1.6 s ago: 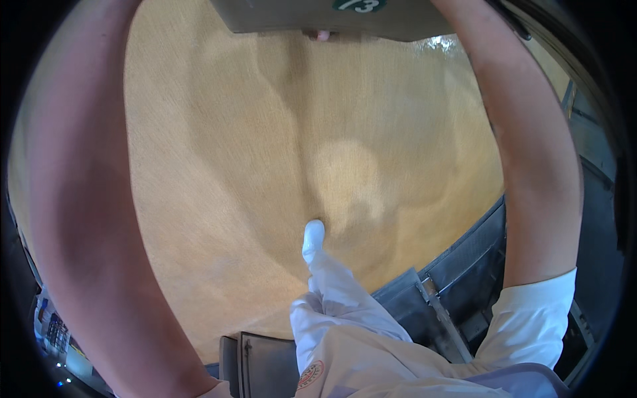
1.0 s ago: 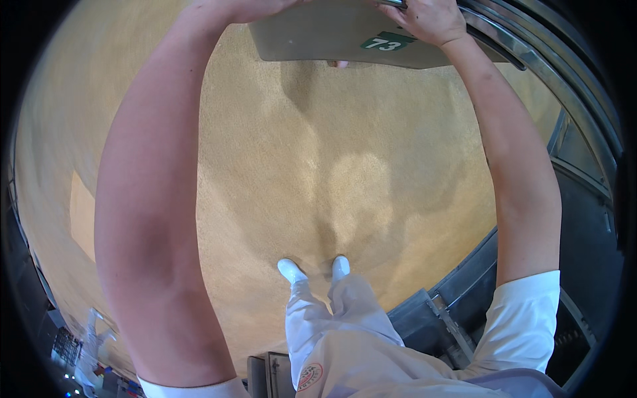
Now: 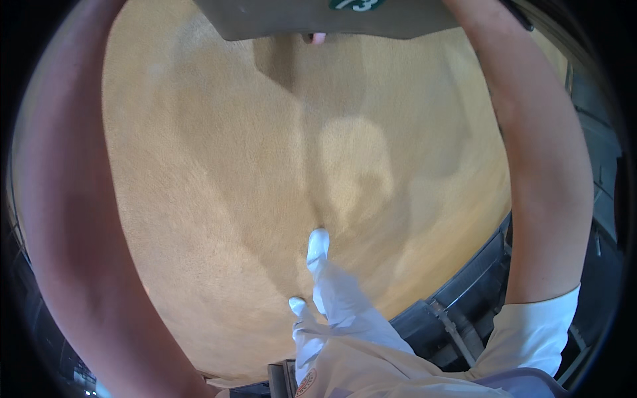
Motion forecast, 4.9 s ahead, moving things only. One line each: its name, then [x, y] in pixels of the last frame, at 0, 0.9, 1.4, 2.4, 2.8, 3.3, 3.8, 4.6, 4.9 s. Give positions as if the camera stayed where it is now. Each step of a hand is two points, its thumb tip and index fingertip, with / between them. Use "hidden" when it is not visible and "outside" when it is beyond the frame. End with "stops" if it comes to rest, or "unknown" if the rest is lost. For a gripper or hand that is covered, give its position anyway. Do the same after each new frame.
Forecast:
steel cart numbered 73 loaded with metal rods: [320, 16] hidden outside outside outside outside outside outside outside

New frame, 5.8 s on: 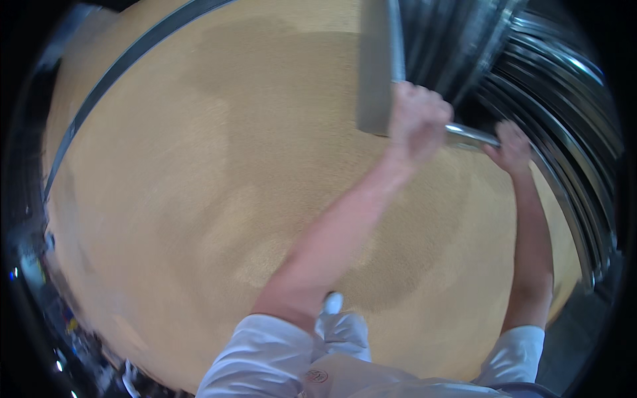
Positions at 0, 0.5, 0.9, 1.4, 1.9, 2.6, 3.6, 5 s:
steel cart numbered 73 loaded with metal rods: [453, 85] [463, 159] [509, 346] [594, 291] hidden hidden hidden hidden
left hand: [439, 114]/[438, 120] [462, 131]/[459, 129] [283, 338]/[280, 335] [329, 381]/[330, 375] [282, 394]/[286, 390] outside/[236, 397] outside outside/[171, 397]
right hand: [485, 144]/[498, 126] [492, 134]/[502, 116] [468, 162]/[478, 146] [219, 339]/[221, 333] [235, 333]/[238, 329] [177, 379]/[178, 376] [152, 386]/[153, 384] [146, 388]/[146, 386]

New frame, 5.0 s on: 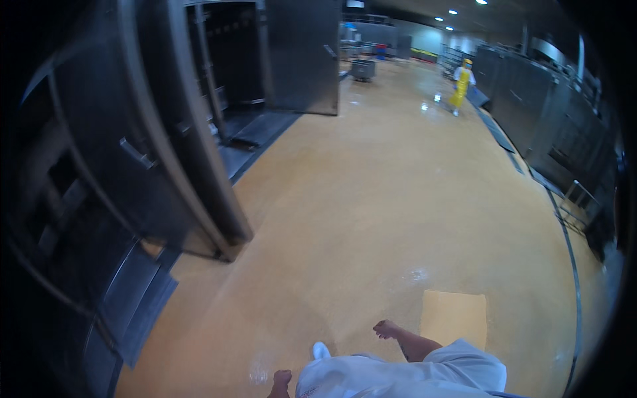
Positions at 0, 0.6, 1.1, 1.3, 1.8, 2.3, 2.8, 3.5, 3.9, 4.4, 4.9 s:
left hand: [293, 372]/[291, 374] [280, 228]/[280, 231] [268, 202]/[268, 207] [261, 177]/[260, 182] [240, 153]/[241, 157] [234, 163]/[235, 165] [203, 148]/[202, 151] [191, 142]/[191, 144] [177, 140]/[177, 142] [177, 130]/[177, 133] [178, 127]/[179, 129]
right hand: [377, 327]/[378, 329] [363, 243]/[365, 247] [321, 165]/[322, 168] [312, 157]/[313, 161] [292, 140]/[293, 142] [256, 125]/[258, 128] [241, 128]/[243, 130] [205, 119]/[205, 120] [205, 115]/[207, 117] [203, 115]/[203, 117] [196, 109]/[197, 110]

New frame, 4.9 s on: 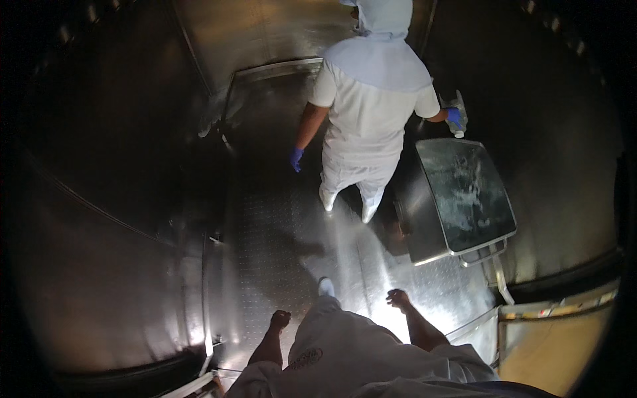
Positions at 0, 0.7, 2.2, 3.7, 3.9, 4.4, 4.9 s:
left hand: [296, 313]/[295, 313] [272, 289]/[269, 291] [271, 239]/[272, 244] [279, 153]/[271, 158] [280, 168]/[272, 172] [253, 271]/[252, 258] [309, 366]/[309, 363]
right hand: [392, 296]/[391, 294] [357, 231]/[357, 235] [343, 190]/[343, 194] [285, 162]/[274, 175] [288, 167]/[277, 178] [260, 272]/[253, 272] [297, 281]/[300, 275]

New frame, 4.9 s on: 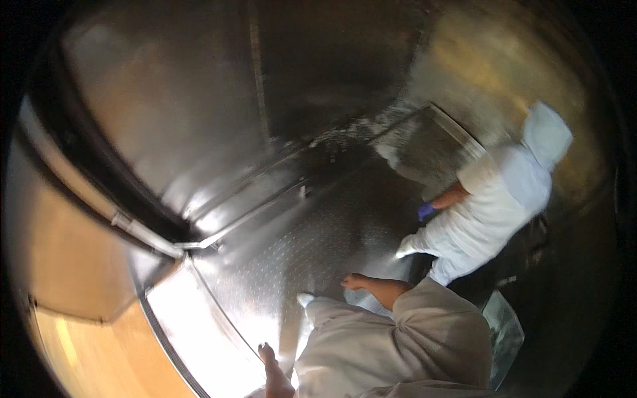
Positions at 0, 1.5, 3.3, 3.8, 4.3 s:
left hand: [264, 341]/[265, 339] [124, 390]/[128, 389] [52, 316]/[53, 318] [45, 278]/[47, 280] [52, 244]/[52, 247]
right hand: [336, 290]/[341, 289] [134, 323]/[138, 323] [55, 292]/[57, 294] [62, 274]/[62, 278] [55, 228]/[57, 230]

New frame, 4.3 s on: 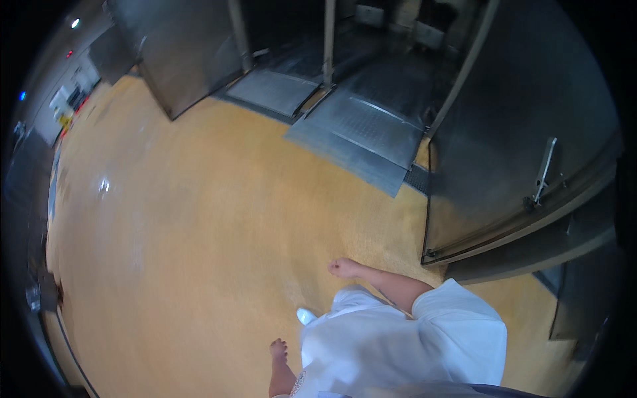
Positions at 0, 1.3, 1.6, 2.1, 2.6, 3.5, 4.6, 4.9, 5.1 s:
left hand: [279, 338]/[284, 340] [308, 121]/[309, 123] [324, 84]/[324, 86] [336, 80]/[335, 82] [352, 42]/[352, 44] [366, 38]/[367, 39] [406, 22]/[407, 22] [416, 21]/[417, 19] [414, 24]/[415, 24]
right hand: [329, 270]/[333, 272] [376, 133]/[375, 137] [381, 102]/[380, 105] [393, 76]/[393, 79] [390, 52]/[389, 55] [397, 39]/[397, 41] [410, 30]/[410, 33] [414, 25]/[417, 25] [417, 24]/[419, 23]

